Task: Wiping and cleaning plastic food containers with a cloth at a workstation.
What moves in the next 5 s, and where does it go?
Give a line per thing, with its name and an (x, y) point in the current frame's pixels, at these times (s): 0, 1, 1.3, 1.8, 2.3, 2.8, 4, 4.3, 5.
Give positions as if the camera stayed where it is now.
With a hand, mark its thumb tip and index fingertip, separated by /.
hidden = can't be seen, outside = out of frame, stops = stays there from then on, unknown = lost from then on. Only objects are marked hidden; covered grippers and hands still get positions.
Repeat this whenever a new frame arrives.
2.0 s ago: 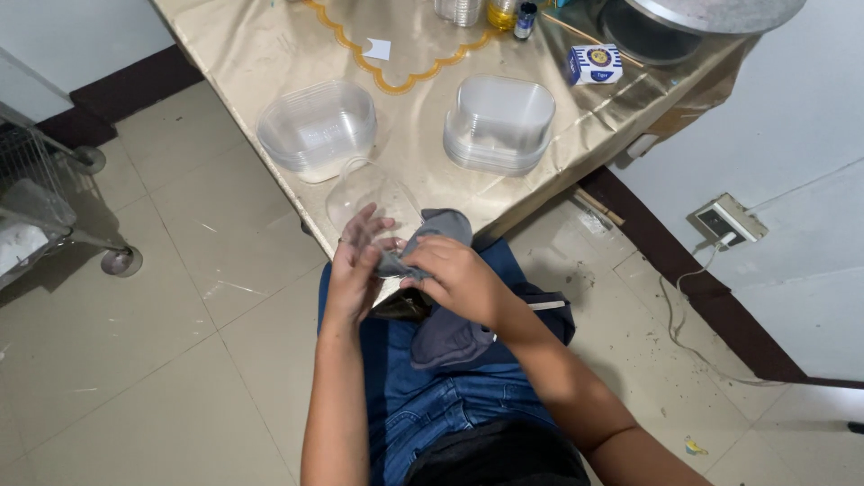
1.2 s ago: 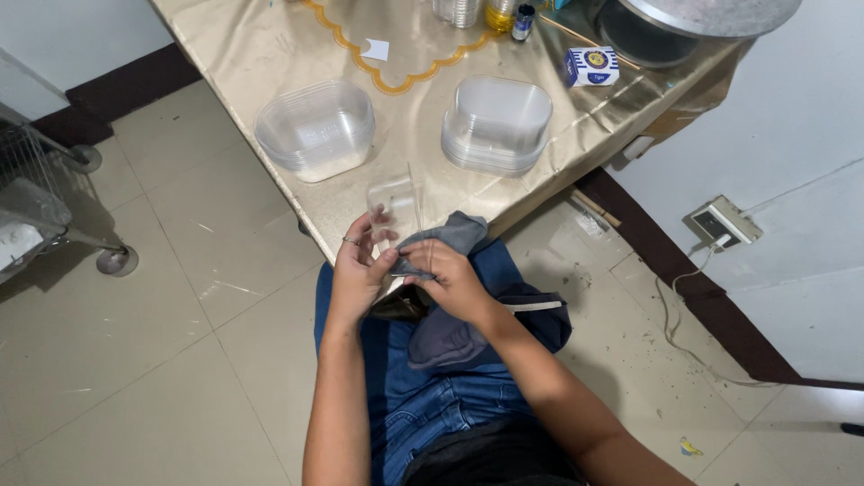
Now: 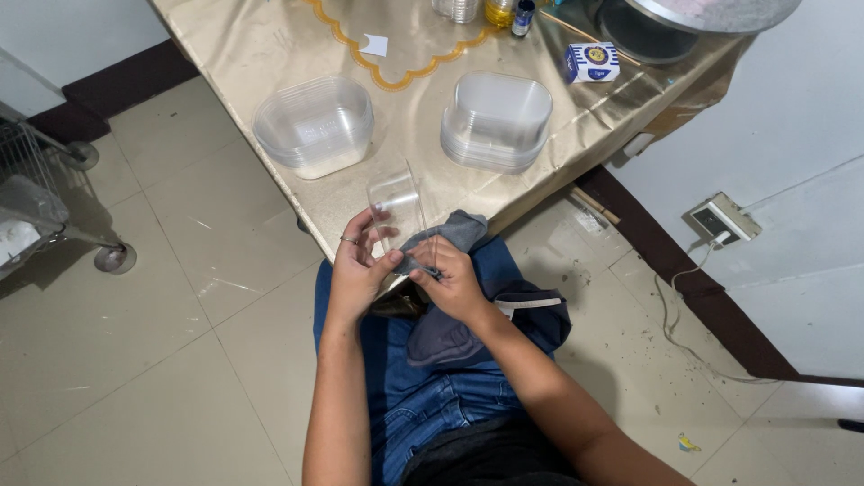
gray cloth: (447, 239) (419, 240) (406, 233) (434, 243) (437, 243) (436, 241) (440, 237) (440, 237) (411, 247)
left hand: (403, 254)/(379, 208) (417, 267)/(380, 206) (410, 259)/(377, 206) (396, 246)/(372, 208) (400, 251)/(374, 208) (399, 248)/(374, 207) (386, 233)/(361, 205) (386, 234)/(364, 206) (418, 267)/(373, 199)
right hand: (407, 273)/(410, 264) (424, 249)/(412, 240) (409, 258)/(402, 238) (406, 276)/(409, 257) (405, 272)/(412, 255) (407, 268)/(412, 255) (412, 264)/(413, 245) (409, 265)/(412, 246) (421, 262)/(410, 243)

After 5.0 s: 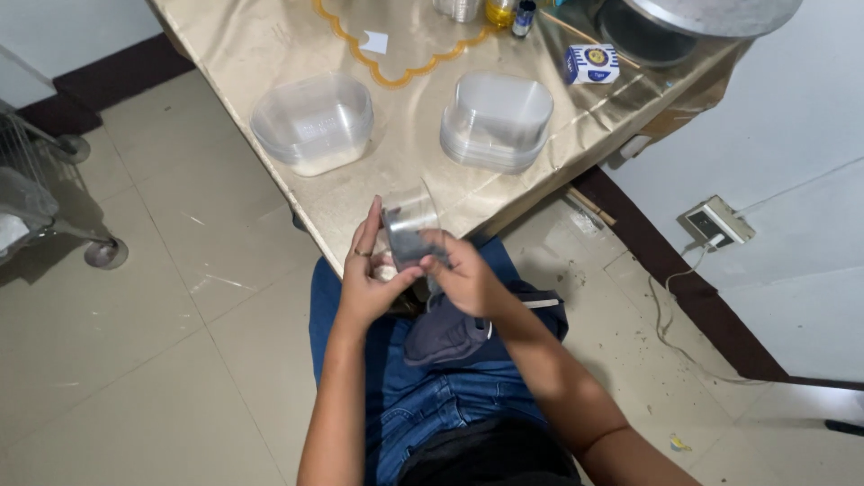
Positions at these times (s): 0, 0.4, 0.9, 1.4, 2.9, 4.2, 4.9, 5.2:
clear plastic food container: (412, 227) (407, 223) (420, 223) (423, 238) (396, 223) (392, 224) (412, 221) (443, 197)
gray cloth: (412, 247) (421, 241) (430, 246) (431, 253) (484, 194) (404, 257) (425, 236) (452, 206)
left hand: (418, 268)/(374, 199) (391, 279)/(357, 194) (422, 278)/(364, 198) (421, 279)/(383, 206) (400, 251)/(368, 206) (392, 242)/(369, 208) (423, 266)/(377, 200) (417, 260)/(371, 200)
right hand: (422, 263)/(411, 244) (424, 259)/(416, 246) (432, 275)/(417, 248) (445, 287)/(422, 255) (465, 215)/(481, 183) (405, 316)/(391, 273) (422, 269)/(414, 251) (441, 237)/(440, 221)

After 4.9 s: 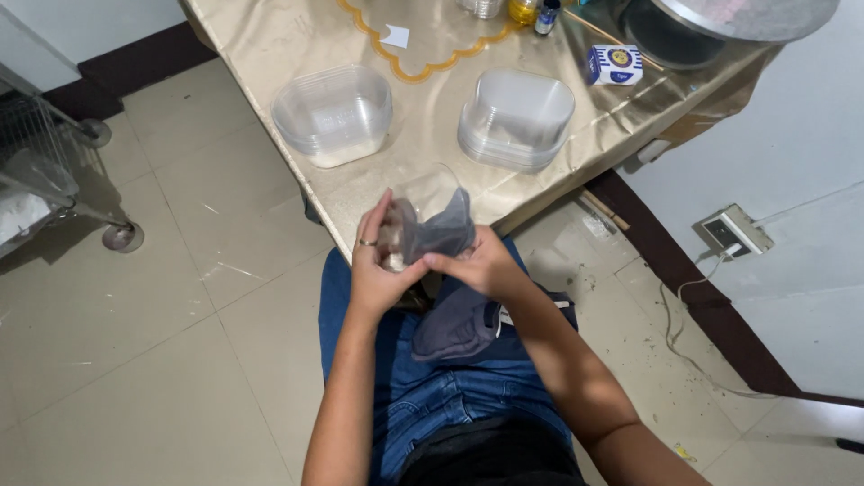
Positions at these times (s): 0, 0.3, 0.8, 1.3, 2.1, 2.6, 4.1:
clear plastic food container: (425, 216) (457, 193) (421, 224) (413, 234) (398, 210) (411, 221) (419, 230)
gray cloth: (437, 232) (465, 202) (425, 239) (429, 248) (438, 239) (440, 253) (513, 204)
left hand: (434, 262)/(390, 194) (428, 255)/(384, 193) (417, 258)/(388, 200) (438, 286)/(393, 205) (435, 275)/(350, 195) (428, 271)/(355, 194) (429, 260)/(376, 204)
right hand: (433, 265)/(425, 247) (453, 234)/(453, 217) (440, 258)/(429, 250) (443, 301)/(431, 268) (442, 265)/(437, 258) (444, 279)/(432, 262) (511, 209)/(506, 201)

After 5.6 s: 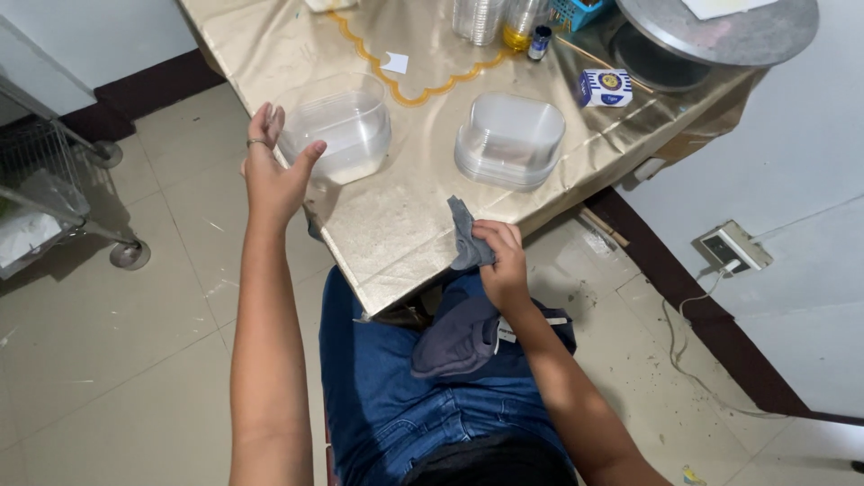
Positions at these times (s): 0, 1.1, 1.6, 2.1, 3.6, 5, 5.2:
left hand: (325, 147)/(265, 104) (329, 153)/(276, 111) (370, 141)/(320, 96) (368, 148)/(338, 137) (369, 155)/(344, 127) (358, 160)/(353, 143) (361, 168)/(355, 143)

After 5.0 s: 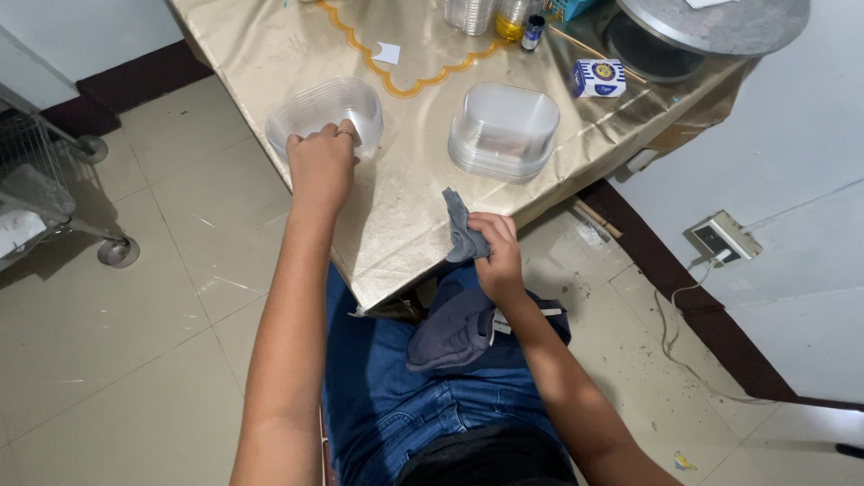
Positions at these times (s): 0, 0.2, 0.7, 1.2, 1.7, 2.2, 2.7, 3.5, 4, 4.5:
gray cloth: (463, 231) (464, 232) (465, 231) (463, 233) (464, 231) (469, 246) (465, 236) (549, 164) (543, 179) (548, 163)
clear plastic food container: (508, 123) (508, 123) (508, 123) (508, 123) (508, 123) (508, 123) (506, 127) (507, 163) (512, 164) (443, 110)
stack of clear plastic containers: (504, 136) (504, 136) (504, 136) (504, 136) (504, 136) (504, 136) (507, 139) (504, 179) (508, 175) (497, 150)
left hand: (351, 154)/(346, 137) (354, 163)/(348, 137) (352, 160)/(348, 133) (350, 162)/(347, 137) (412, 134)/(412, 84) (513, 167)/(528, 105) (487, 175)/(489, 93) (509, 192)/(483, 128) (517, 192)/(498, 124) (455, 138)/(410, 90)
right hand: (486, 252)/(469, 226) (486, 252)/(469, 225) (486, 252)/(469, 225) (486, 252)/(470, 225) (487, 254)/(471, 225) (486, 252)/(473, 227) (484, 254)/(469, 226) (489, 214)/(558, 155) (491, 217)/(548, 152) (505, 186)/(571, 141)

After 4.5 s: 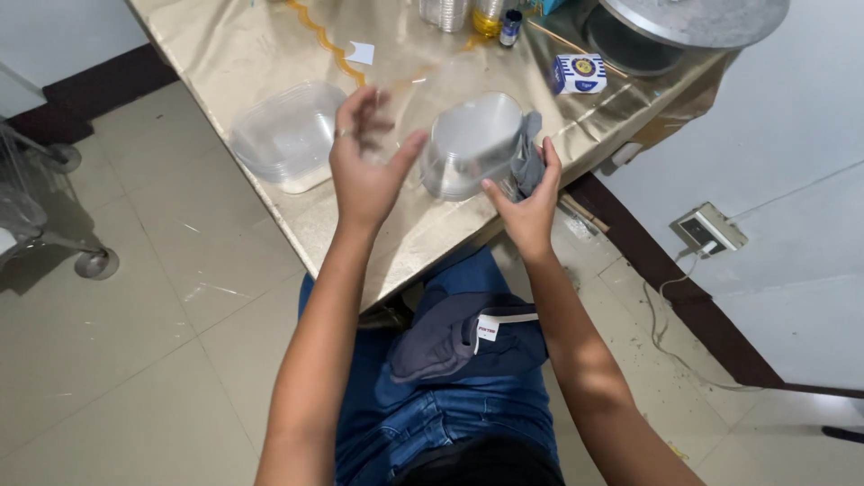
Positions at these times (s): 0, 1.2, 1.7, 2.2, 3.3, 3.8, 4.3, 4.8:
gray cloth: (525, 159) (399, 227) (394, 239) stops
clear plastic food container: (410, 108) (387, 206) (385, 208) (384, 208) (377, 200) (382, 202) stops
left hand: (423, 139)/(373, 89) (393, 228)/(356, 189) stops
right hand: (482, 184)/(548, 137) (420, 249)/(414, 210) (413, 261)/(392, 233) (411, 262)/(393, 236) (411, 259)/(395, 238) (411, 259)/(394, 237) (412, 256)/(391, 233) (408, 268)/(392, 233)

